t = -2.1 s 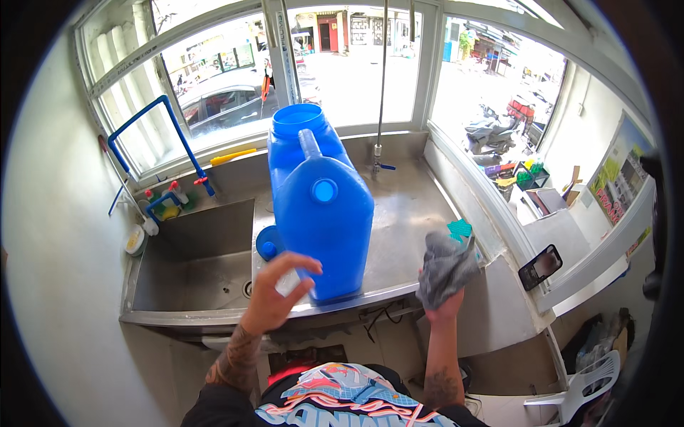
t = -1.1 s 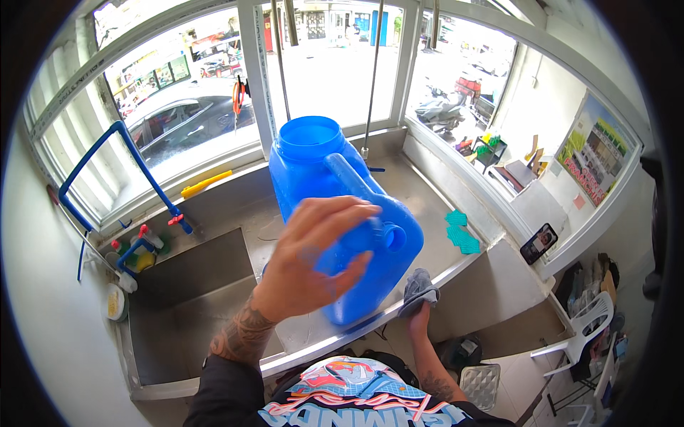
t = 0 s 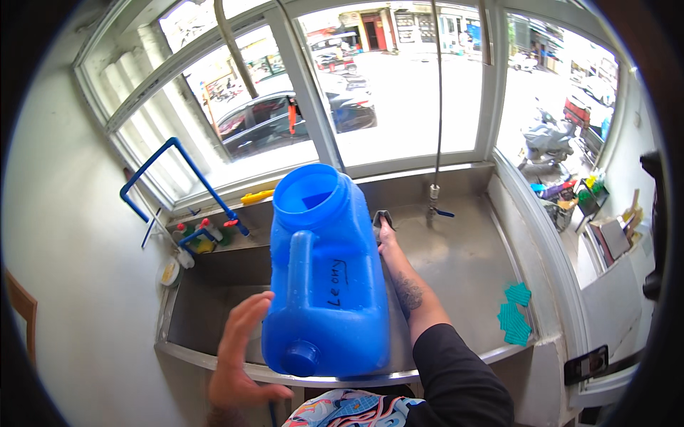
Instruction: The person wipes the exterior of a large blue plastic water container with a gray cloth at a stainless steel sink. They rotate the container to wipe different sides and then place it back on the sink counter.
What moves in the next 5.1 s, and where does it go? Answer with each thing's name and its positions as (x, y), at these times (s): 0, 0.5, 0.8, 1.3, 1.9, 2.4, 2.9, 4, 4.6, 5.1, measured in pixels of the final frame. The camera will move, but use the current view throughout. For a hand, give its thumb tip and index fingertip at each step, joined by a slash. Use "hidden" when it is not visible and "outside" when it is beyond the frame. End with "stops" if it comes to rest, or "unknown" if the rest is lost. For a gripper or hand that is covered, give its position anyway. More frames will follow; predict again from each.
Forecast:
gray cloth: (382, 220) (388, 224) (392, 226) (400, 232) (454, 325) (302, 327) (375, 361) (302, 336) (305, 334) (309, 336)
large round blue lid: (282, 322) (282, 322) (282, 322) (282, 322) (282, 322) (282, 322) (282, 322) (289, 313) (297, 286) (298, 281)
small blue screw cap: (300, 359) (309, 355) (310, 356) (296, 375) hidden hidden (282, 354) stops
left hand: (305, 391)/(263, 300) (335, 371)/(299, 309) (335, 369)/(300, 309) (329, 371)/(327, 334) (315, 377)/(310, 310) (290, 293)/(327, 277) (254, 303)/(321, 284) (302, 295)/(287, 267) (318, 299)/(300, 262) (324, 292)/(314, 265)
right hand: (380, 214)/(366, 222) (383, 217)/(366, 226) (384, 220)/(367, 228) (414, 225)/(387, 226) (459, 301)/(451, 291) (304, 349)/(300, 324) (322, 360)/(365, 338) (291, 344)/(305, 330) (291, 340)/(306, 327) (297, 342)/(310, 334)

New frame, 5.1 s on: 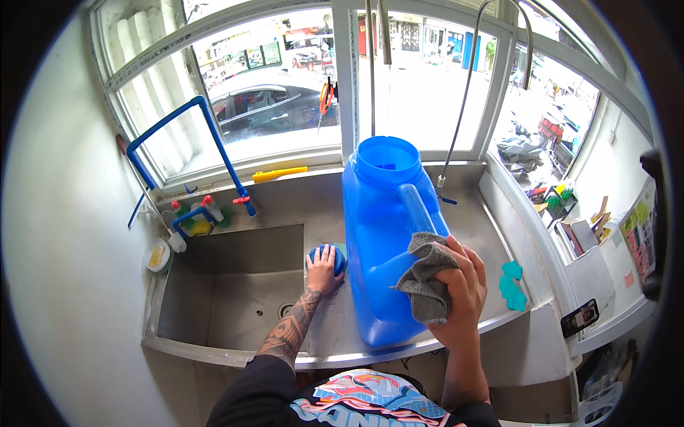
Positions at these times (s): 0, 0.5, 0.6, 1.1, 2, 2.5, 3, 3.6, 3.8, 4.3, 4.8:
gray cloth: (427, 279) (423, 283) (424, 280) (434, 316) (468, 284) (432, 274) (489, 194) (416, 285) (404, 266) (398, 287) (418, 323)
large round blue lid: (327, 259) (320, 244) (327, 254) stops
left hand: (340, 274)/(332, 247) (335, 238)/(316, 217) (338, 221)/(317, 199) (431, 249)/(421, 224) (420, 246)/(418, 239) (421, 252)/(413, 237) (420, 239)/(419, 235) (403, 247)/(413, 228) (350, 235)/(416, 196) (393, 239)/(424, 231) (411, 255)/(419, 237)
right hand: (409, 290)/(432, 275) (404, 295)/(431, 277) (402, 300)/(434, 273) (401, 333)/(425, 294) (413, 320)/(422, 272) (413, 303)/(441, 242) (483, 184)/(504, 163) (395, 305)/(427, 242) (392, 292)/(403, 242) (388, 301)/(404, 265) (427, 303)/(413, 294)

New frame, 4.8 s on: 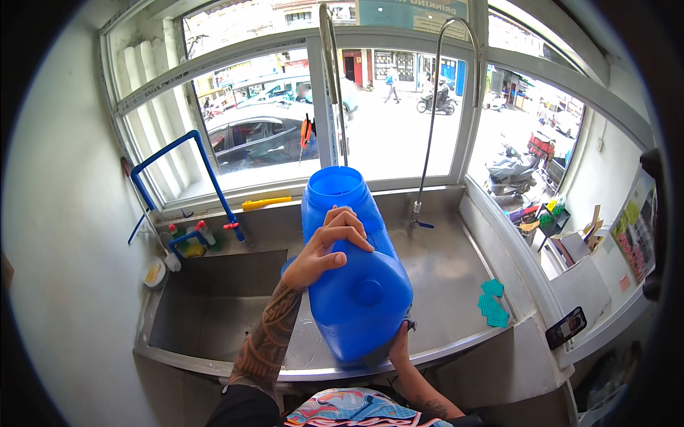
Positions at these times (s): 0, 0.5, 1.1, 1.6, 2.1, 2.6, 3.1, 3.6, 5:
large blue plastic water container: (354, 264) (359, 260) (361, 254) (360, 256) (362, 252) (362, 258) (354, 264) (353, 261) (362, 247)
gray cloth: (393, 342) (389, 242) (398, 251) (442, 208) (425, 226) (399, 254) (396, 352) (388, 237) hidden
left hand: (350, 264)/(368, 252) (357, 263)/(362, 260) (354, 267)/(361, 262) (353, 263)/(361, 261) (351, 260)/(359, 262) (349, 256)/(360, 257) (362, 245)/(373, 252) (364, 250)/(372, 254) (355, 279)/(363, 259)
right hand: (401, 322)/(389, 315) (392, 257)/(390, 232) (403, 262)/(393, 246) (467, 196)/(453, 180) (389, 282)/(377, 277) (418, 244)/(369, 231) (410, 293)/(385, 294) (425, 246)/(373, 247) (373, 257)/(355, 266)

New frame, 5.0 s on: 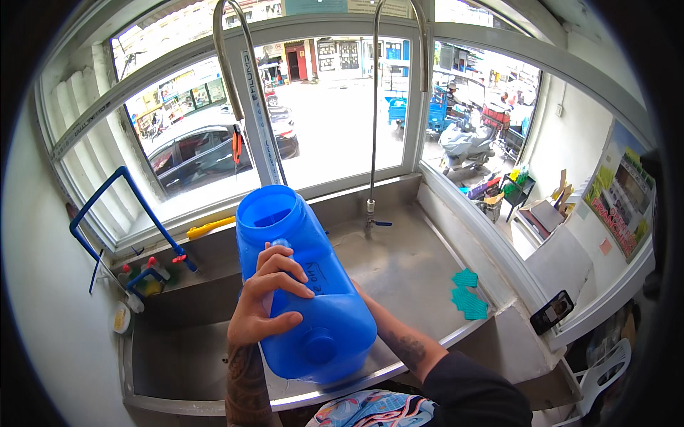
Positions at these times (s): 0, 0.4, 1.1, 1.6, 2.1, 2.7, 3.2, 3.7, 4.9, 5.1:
large blue plastic water container: (302, 286) (301, 289) (285, 294) (289, 303) (290, 302) (294, 299) (300, 290) (294, 294) stops
gray cloth: hidden (366, 301) (365, 332) (383, 360) (364, 261) hidden hidden (363, 377) (382, 313) (347, 274)
left hand: (300, 324)/(307, 299) (292, 307)/(306, 298) (316, 297)/(324, 294) (322, 288)/(326, 285) (322, 295)/(326, 287) (316, 300)/(322, 291) (315, 317)/(316, 296) (313, 297)/(320, 295) (307, 302)/(317, 295) (303, 302)/(316, 295)
right hand: (330, 270)/(312, 281) (375, 304)/(353, 295) (328, 370)/(352, 348) (403, 310)/(384, 303) (359, 260)/(332, 260) (349, 260)/(334, 256) (305, 203)/(290, 212) (378, 318)/(365, 317) (365, 280)/(349, 274) (358, 281)/(330, 262)

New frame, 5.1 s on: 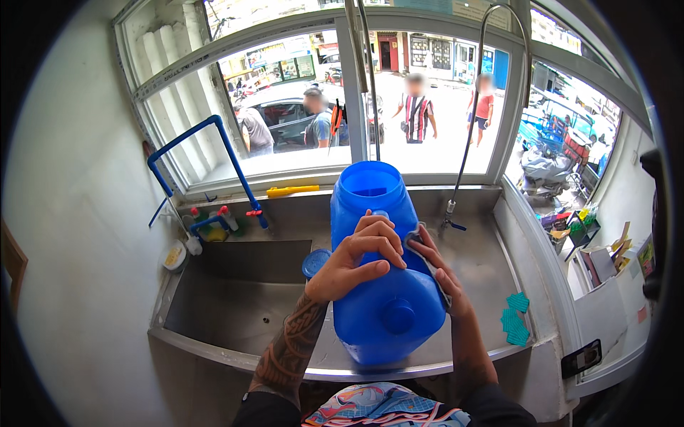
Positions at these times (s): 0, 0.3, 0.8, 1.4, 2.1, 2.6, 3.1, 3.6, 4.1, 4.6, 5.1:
gray cloth: (425, 262) (420, 265) (421, 351) (397, 180) (426, 338) (429, 276) (431, 267) (424, 312) (421, 305) (445, 305) (414, 235)
left hand: (390, 272)/(399, 271) (389, 271)/(398, 272) (390, 276)/(400, 273) (381, 298)/(391, 277) (383, 277)/(391, 271) (388, 271)/(394, 267) (389, 269)/(397, 268) (389, 268)/(395, 269) (389, 271)/(394, 272) (394, 290)/(398, 274) (394, 290)/(397, 273)
right hand: (434, 270)/(411, 247) (405, 275)/(388, 278) (421, 289)/(407, 282) (389, 157)/(370, 165) (415, 278)/(400, 274) (422, 278)/(392, 269) (441, 270)/(421, 251) (407, 337)/(406, 297) (359, 329)/(357, 311) (439, 296)/(424, 279) (392, 218)/(411, 185)

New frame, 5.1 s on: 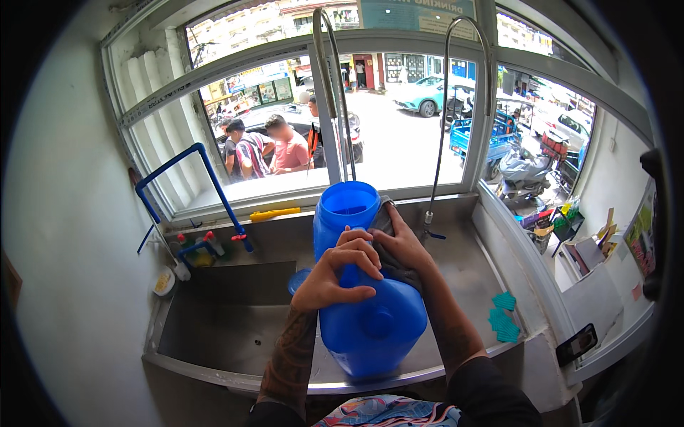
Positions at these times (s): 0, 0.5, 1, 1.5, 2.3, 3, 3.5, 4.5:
gray cloth: (392, 248) (412, 273) (437, 308) (363, 363) (320, 281) (314, 305) (310, 239) (314, 329)
left hand: (373, 298)/(375, 282) (380, 290)/(380, 280) (344, 286)/(342, 268) (323, 358)/(300, 324) (344, 294)/(359, 284) (318, 304)/(323, 282) (324, 197)/(334, 194) (327, 343)/(325, 315)
right hand: (370, 233)/(387, 201) (370, 257)/(359, 252) (428, 281)/(418, 267) (325, 360)/(299, 296) (342, 331)/(346, 307) (341, 333)/(348, 307) (345, 328)/(349, 310) (343, 318)/(349, 306)

